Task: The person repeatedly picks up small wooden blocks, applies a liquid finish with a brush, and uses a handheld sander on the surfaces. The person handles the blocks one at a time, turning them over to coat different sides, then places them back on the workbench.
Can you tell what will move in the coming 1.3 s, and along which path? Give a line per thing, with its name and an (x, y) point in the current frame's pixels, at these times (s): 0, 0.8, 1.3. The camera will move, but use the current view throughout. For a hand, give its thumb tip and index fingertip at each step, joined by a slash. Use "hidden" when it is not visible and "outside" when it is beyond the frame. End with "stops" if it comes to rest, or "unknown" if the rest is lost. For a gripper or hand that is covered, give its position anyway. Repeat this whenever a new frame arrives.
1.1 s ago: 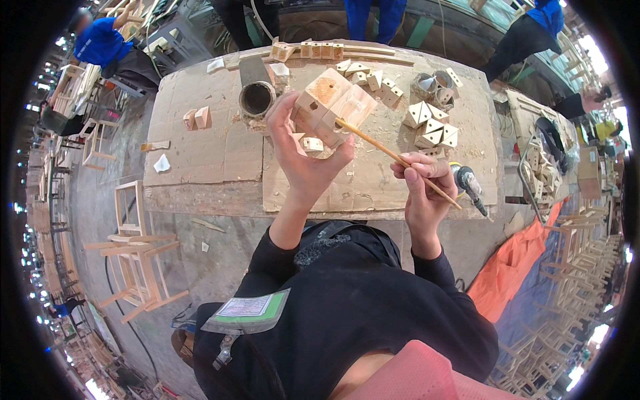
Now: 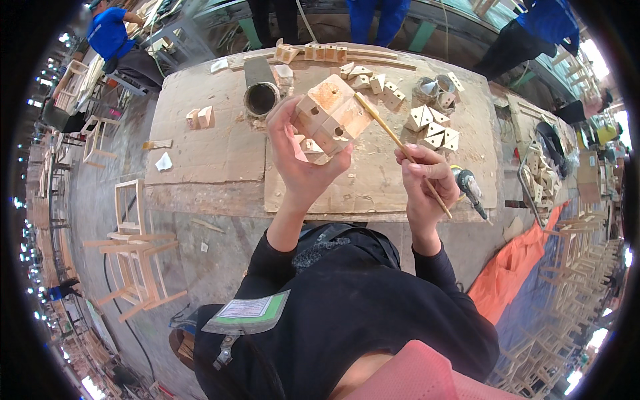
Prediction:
stack of drilled wooden blocks: (331, 113) (212, 78) (258, 57)
thin wooden-handled brush: (404, 153) (339, 146) (309, 191)
left hand: (347, 146)/(297, 101) (220, 91)/(198, 84) (269, 57)/(247, 56)
right hand: (405, 167)/(412, 169) (344, 162)/(344, 165) (316, 193)/(305, 195)

